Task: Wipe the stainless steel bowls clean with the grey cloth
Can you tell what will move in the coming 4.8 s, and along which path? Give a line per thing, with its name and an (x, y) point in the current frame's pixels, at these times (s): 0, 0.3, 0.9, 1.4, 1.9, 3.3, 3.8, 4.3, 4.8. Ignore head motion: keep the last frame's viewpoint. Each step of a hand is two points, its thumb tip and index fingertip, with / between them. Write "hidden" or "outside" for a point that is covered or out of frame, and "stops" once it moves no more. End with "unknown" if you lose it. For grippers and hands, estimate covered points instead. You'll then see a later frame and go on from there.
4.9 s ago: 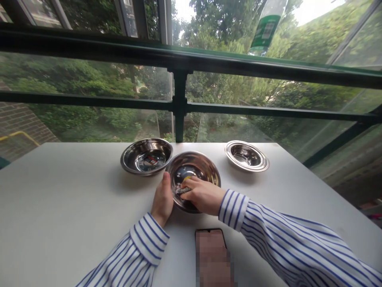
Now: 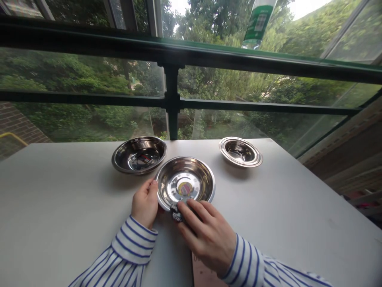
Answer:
steel bowl with colourful sticker: (185, 184) (185, 184) (186, 184) (187, 185) (188, 184) (189, 187) (189, 187) (191, 191) (193, 192)
grey cloth: (177, 213) (194, 204) (211, 186) (202, 209) (211, 190) (206, 164) (205, 163) (180, 160) (179, 160)
left hand: (157, 180)/(159, 177) (157, 179)/(161, 174) (159, 178)/(160, 172) (158, 178)/(159, 171) (160, 177)/(160, 172) (165, 177)/(167, 171) (166, 177)/(169, 171) (169, 178)/(175, 174) (172, 177)/(177, 173)
right hand: (185, 229)/(182, 223) (202, 220)/(195, 212) (217, 205)/(206, 197) (214, 217)/(204, 210) (218, 213)/(206, 205) (211, 171)/(201, 167) (210, 170)/(201, 166) (186, 166)/(178, 163) (180, 168)/(175, 164)

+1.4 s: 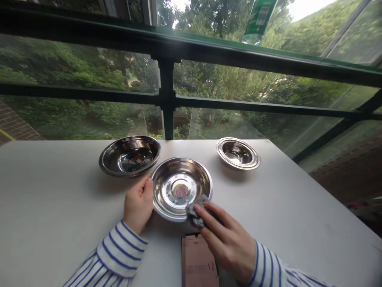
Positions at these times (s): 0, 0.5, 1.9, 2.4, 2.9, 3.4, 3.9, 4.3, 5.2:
steel bowl with colourful sticker: (181, 188) (182, 187) (184, 190) (183, 191) (185, 195) (187, 196) (187, 198) (189, 196) (188, 181)
grey cloth: (197, 212) (207, 192) (202, 164) (201, 164) (175, 160) (175, 161) (174, 162) (171, 166) (167, 193)
left hand: (152, 179)/(153, 172) (153, 178)/(155, 173) (159, 178)/(162, 172) (160, 178)/(164, 172) (163, 179)/(169, 175) (166, 178)/(172, 174) (168, 181)/(174, 180) (171, 181)/(175, 176) (165, 182)/(170, 180)
right hand: (209, 221)/(199, 214) (213, 217)/(201, 208) (207, 172)/(197, 167) (206, 171)/(197, 166) (181, 167)/(174, 163) (176, 169)/(170, 164) (177, 169)/(173, 165) (176, 175)/(170, 170) (176, 201)/(171, 200)

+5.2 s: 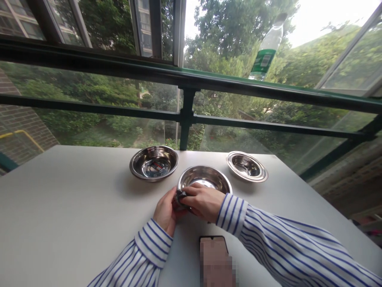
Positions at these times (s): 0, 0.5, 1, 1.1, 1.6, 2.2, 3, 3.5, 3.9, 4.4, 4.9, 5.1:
steel bowl with colourful sticker: (204, 188) (202, 190) (201, 188) (201, 188) (201, 188) (201, 188) (197, 182) (195, 179) (204, 179) (195, 178) (198, 167) (200, 171)
grey cloth: (180, 199) (209, 212) (241, 204) (241, 206) (230, 217) (239, 205) (237, 202) (238, 199) (229, 181) (201, 173) (197, 173) (203, 166)
left hand: (178, 189)/(183, 187) (177, 191)/(179, 185) (169, 190)/(163, 183) (170, 192)/(161, 184) (227, 199)/(219, 198) (218, 191)/(214, 191) (201, 198)/(205, 193) (190, 165)/(189, 168) (195, 168)/(195, 170) (183, 182)/(187, 179) (192, 163)/(193, 160) (194, 164)/(196, 162)
right hand: (189, 208)/(184, 207) (216, 219)/(209, 222) (241, 190)/(233, 187) (243, 191)/(234, 188) (246, 202)/(235, 192) (246, 197)/(235, 195) (244, 193)/(235, 186) (244, 191)/(232, 182) (230, 186)/(226, 169) (202, 197)/(196, 180) (200, 191)/(192, 177) (207, 180)/(200, 165)

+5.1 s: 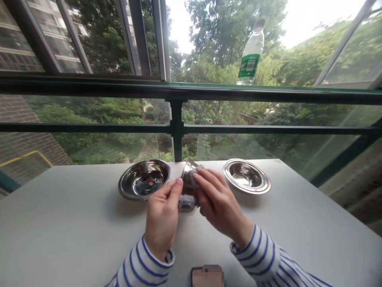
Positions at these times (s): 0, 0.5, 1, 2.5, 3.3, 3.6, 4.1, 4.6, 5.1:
grey cloth: (195, 180) (194, 185) (192, 189) (188, 187) (188, 190) (191, 187) (195, 186) (189, 197) (193, 190)
left hand: (183, 179)/(187, 176) (188, 181)/(192, 178) (187, 181)/(192, 177) (177, 175)/(180, 174) (180, 178)/(183, 176) (181, 176)/(183, 172) (185, 179)/(189, 175) (183, 178)/(188, 178) (182, 178)/(190, 178)
right hand: (200, 197)/(190, 180) (198, 202)/(187, 184) (194, 208)/(182, 190) (192, 215)/(180, 198) (190, 219)/(180, 201) (197, 209)/(187, 193) (198, 210)/(188, 194) (193, 218)/(183, 202) (198, 212)/(188, 195)

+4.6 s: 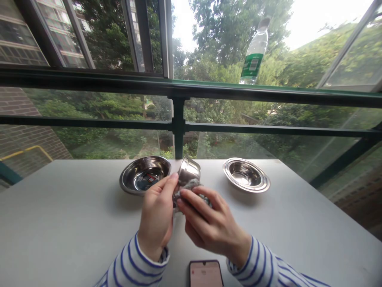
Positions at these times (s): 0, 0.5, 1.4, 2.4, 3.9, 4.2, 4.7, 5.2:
steel bowl with colourful sticker: (187, 184) (191, 189) (192, 188) (193, 188) (197, 195) (196, 194) (193, 190) (192, 189)
grey cloth: (189, 193) (192, 186) (191, 190) (189, 194) (212, 189) (202, 187) (206, 190) (199, 185)
left hand: (183, 174)/(188, 174) (183, 174)/(190, 174) (185, 178)/(192, 183) (185, 175)/(192, 180) (198, 181)/(204, 190) (196, 182)/(204, 187) (190, 178)/(196, 180) (190, 176)/(197, 180)
right hand: (192, 212)/(182, 197) (197, 207)/(187, 190) (196, 210)/(186, 195) (197, 206)/(187, 192) (213, 184)/(203, 172) (209, 189)/(199, 177) (208, 192)/(197, 178) (204, 201)/(193, 185)

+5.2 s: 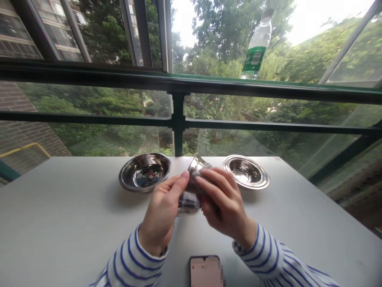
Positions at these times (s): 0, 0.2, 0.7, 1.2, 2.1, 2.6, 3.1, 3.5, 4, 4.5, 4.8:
steel bowl with colourful sticker: (192, 186) (190, 183) (188, 182) (189, 187) (193, 185) (198, 190) (198, 192) (190, 187) (189, 186) (188, 186) (184, 183)
grey cloth: (200, 181) (194, 183) (200, 182) (201, 180) (194, 182) (205, 182) (210, 183) (194, 185) (199, 177) (205, 182) (188, 185)
left hand: (190, 173)/(197, 177) (190, 173)/(196, 173) (185, 168)/(190, 169) (183, 170)/(189, 172) (190, 176)/(195, 178) (199, 180)/(204, 186) (199, 180)/(201, 193) (190, 175)/(194, 173) (187, 172)/(188, 166) (187, 171)/(190, 169) (181, 168)/(185, 169)
right hand: (204, 198)/(194, 182) (200, 203)/(189, 187) (204, 192)/(194, 174) (205, 194)/(195, 181) (200, 201)/(189, 186) (213, 181)/(202, 172) (213, 180)/(202, 171) (195, 210)/(183, 194) (206, 194)/(195, 179) (207, 188)/(197, 169) (198, 206)/(184, 195)

